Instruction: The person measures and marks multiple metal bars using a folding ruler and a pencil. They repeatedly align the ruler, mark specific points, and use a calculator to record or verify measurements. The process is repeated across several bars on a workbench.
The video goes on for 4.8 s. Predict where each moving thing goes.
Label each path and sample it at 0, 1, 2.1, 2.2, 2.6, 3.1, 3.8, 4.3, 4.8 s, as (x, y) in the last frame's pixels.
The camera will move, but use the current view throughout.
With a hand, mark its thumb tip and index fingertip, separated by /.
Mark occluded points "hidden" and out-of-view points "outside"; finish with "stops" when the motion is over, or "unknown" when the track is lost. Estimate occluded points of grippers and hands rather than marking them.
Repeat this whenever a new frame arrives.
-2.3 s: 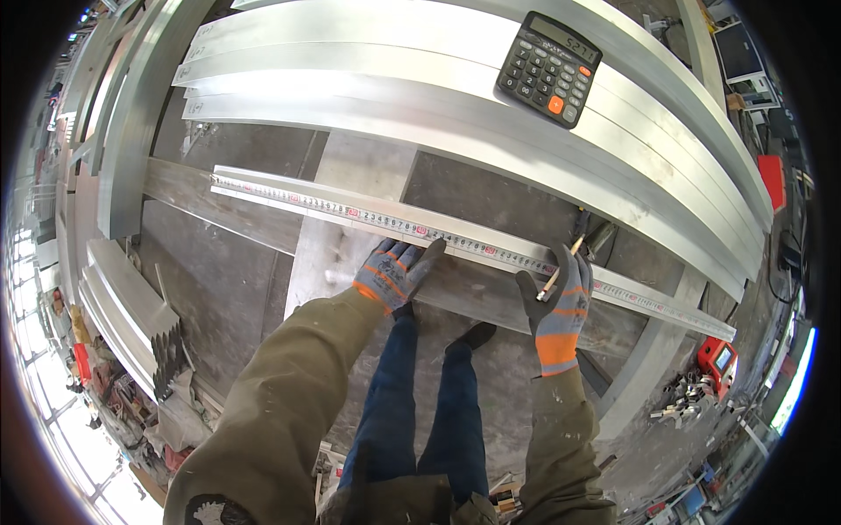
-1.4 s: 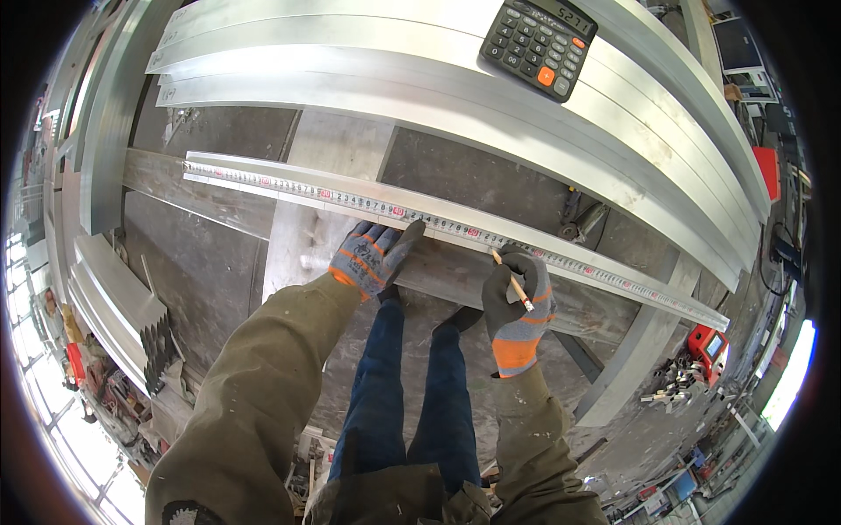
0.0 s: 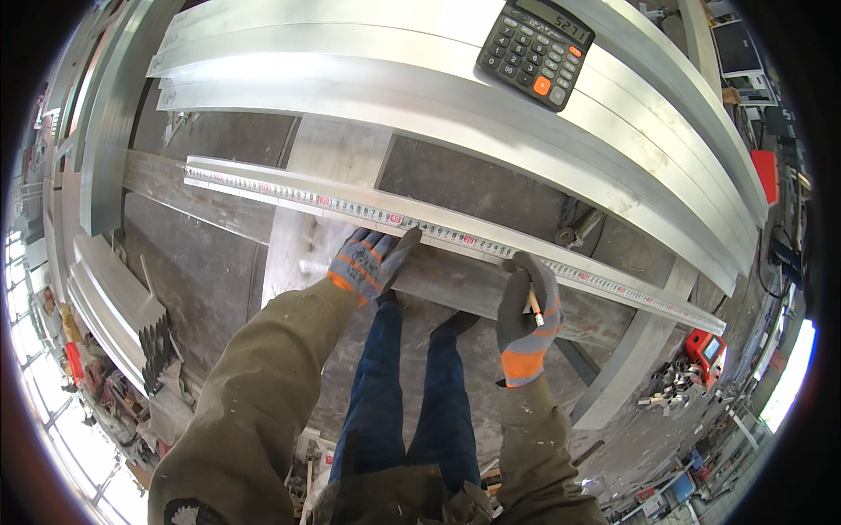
wooden pencil: (534, 302) hidden (633, 284) (623, 286) (685, 248) (674, 163) (663, 189) (630, 300) (545, 369)
left hand: (390, 267)/(408, 231) (379, 269)/(389, 239) (360, 264)/(372, 228) (357, 252)/(367, 222) (358, 260)/(376, 221) (364, 227)/(376, 187) (492, 133)/(507, 90) (485, 33)/(472, 7) (475, 36)/(473, 14)
right hand: (512, 280)/(518, 264) (584, 58)/(581, 50) (621, 293)/(628, 271) (617, 295)/(621, 271) (656, 241)/(689, 227) (636, 170)/(670, 143) (653, 186)/(661, 161) (621, 291)/(626, 275) (531, 361)/(541, 346)

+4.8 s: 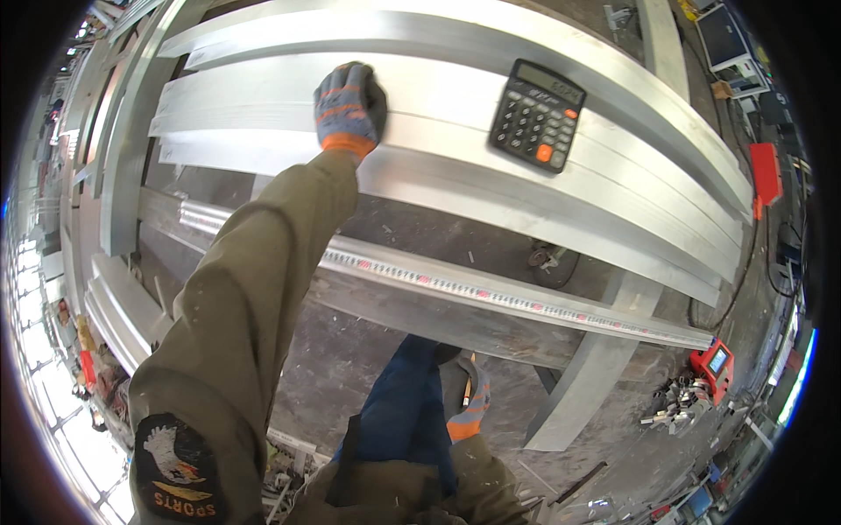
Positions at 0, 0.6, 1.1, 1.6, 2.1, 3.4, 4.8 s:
wooden pencil: (469, 385) hidden hidden hidden hidden hidden (456, 331)
left hand: (374, 89)/(369, 70) (382, 91)/(378, 73) (355, 299)/(353, 291) (323, 330)/(324, 331) (185, 278)/(197, 255) unknown
right hand: (456, 377)/(464, 362) (464, 435)/(470, 421) (519, 383)/(515, 375) (545, 353)/(536, 349) (524, 379)/(517, 375) (530, 343)/(533, 334) (442, 322)/(451, 307)

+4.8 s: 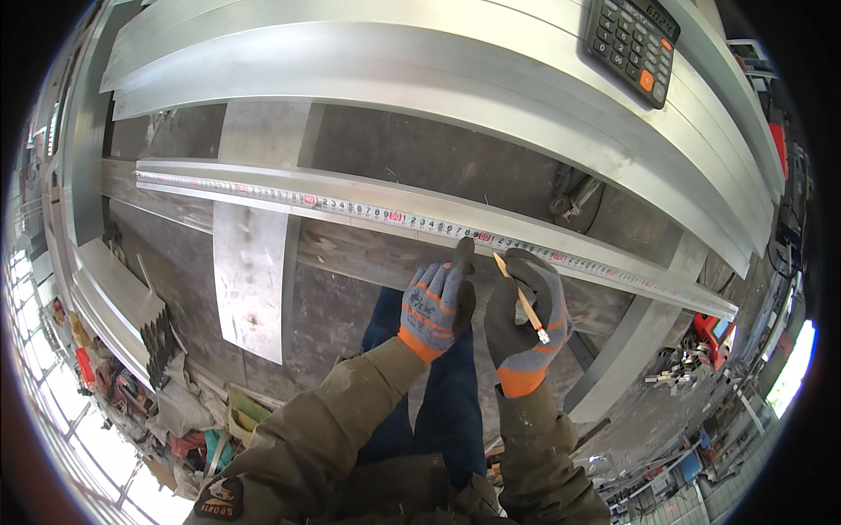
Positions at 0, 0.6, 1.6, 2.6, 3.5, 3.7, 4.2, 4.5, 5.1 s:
wooden pencil: (522, 298) (512, 297) (513, 293) (664, 205) (633, 250) (618, 261) stops
left hand: (459, 298)/(459, 260) (466, 306)/(465, 266) (467, 307)/(466, 263) (444, 264)/(435, 228) (445, 271)/(439, 232) (446, 271)/(442, 231) (443, 268)/(438, 230) (443, 266)/(433, 228) (452, 271)/(440, 229)
right hand: (500, 285)/(516, 265) (491, 279)/(502, 262) (497, 273)/(505, 258) (648, 204)/(658, 170) (613, 243)/(633, 220) (590, 255)/(616, 235) (588, 259)/(607, 239) (591, 263)/(605, 239) (594, 264)/(607, 241)

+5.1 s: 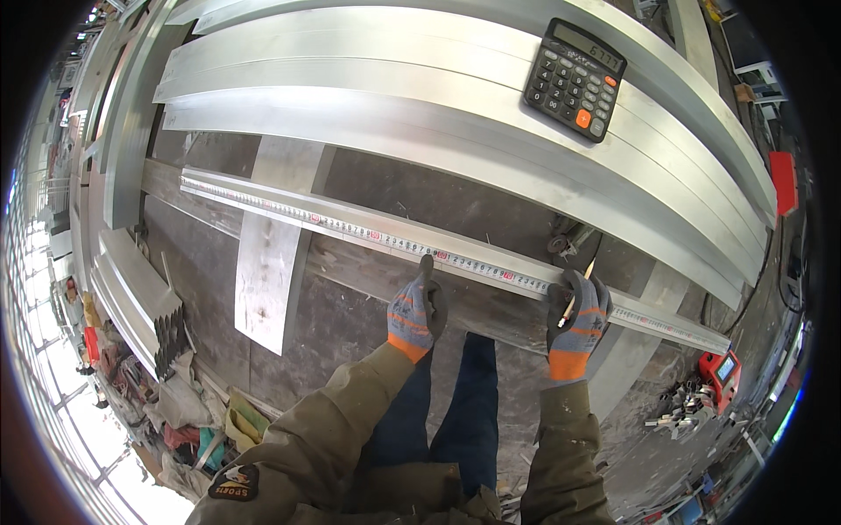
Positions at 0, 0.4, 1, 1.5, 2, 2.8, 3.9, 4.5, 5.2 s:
wooden pencil: (576, 294) (575, 295) (537, 328) (533, 319) (515, 315) (510, 316) (537, 328) (526, 328) (527, 330)
left hand: (433, 294)/(422, 257) (465, 314)/(470, 276) (477, 324)/(483, 287) (452, 305)/(445, 267) (462, 316)/(473, 284) (467, 320)/(472, 294) (465, 306)/(471, 284) stops
right hand: (559, 295)/(571, 273) (553, 293)/(571, 273) (526, 309)/(528, 289) (522, 308)/(524, 289) (500, 300)/(510, 290) (492, 302)/(501, 294) (528, 317)/(532, 305) (513, 324)/(515, 306) (513, 322)/(516, 307)

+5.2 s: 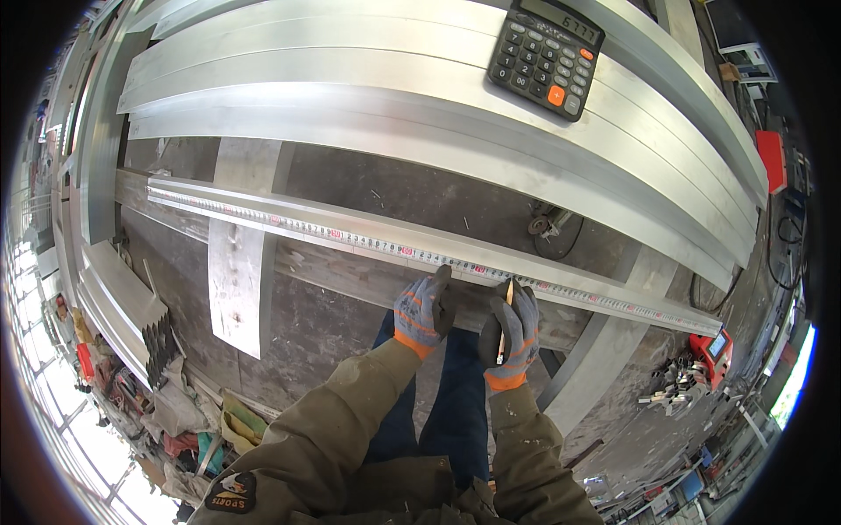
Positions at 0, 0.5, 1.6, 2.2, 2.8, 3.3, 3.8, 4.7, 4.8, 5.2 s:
wooden pencil: (506, 322) (574, 202) (598, 294) stops
left hand: (442, 293)/(442, 272) (442, 295)/(442, 270) (433, 290)/(433, 271) (432, 283)/(428, 259) (429, 288)/(435, 265) (436, 296)/(433, 263) (445, 295)/(443, 263) (466, 310)/(473, 279) stops
right hand: (491, 314)/(493, 299) (553, 210)/(562, 171) (563, 294)/(593, 275) (577, 290)/(595, 272) stops

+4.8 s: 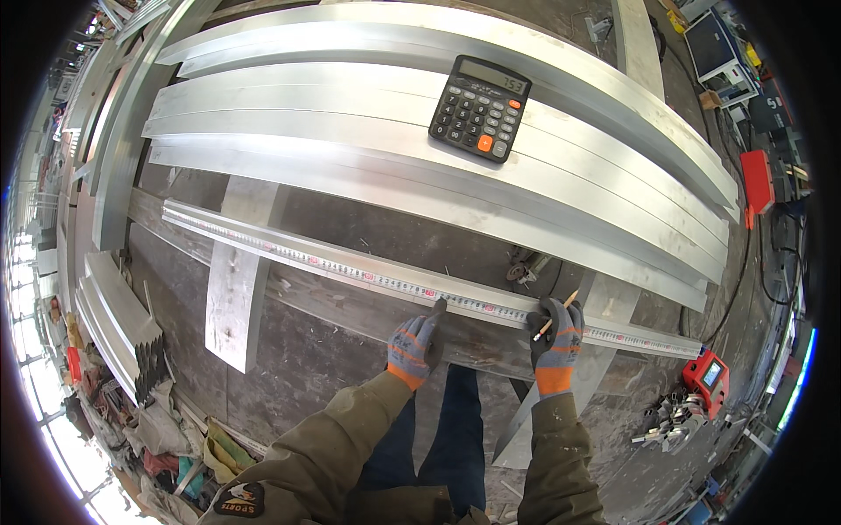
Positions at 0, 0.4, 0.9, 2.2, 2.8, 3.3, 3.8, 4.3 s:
wooden pencil: (556, 316) (556, 316) (556, 316) (555, 316) (557, 316) (558, 316) (526, 346) (482, 343)
right hand: (533, 319)/(546, 302) (534, 320)/(547, 301) (533, 320)/(547, 302) (538, 319)/(548, 302) (536, 319)/(547, 303) (537, 319)/(549, 302) (518, 336)/(520, 319) (471, 335)/(479, 325)

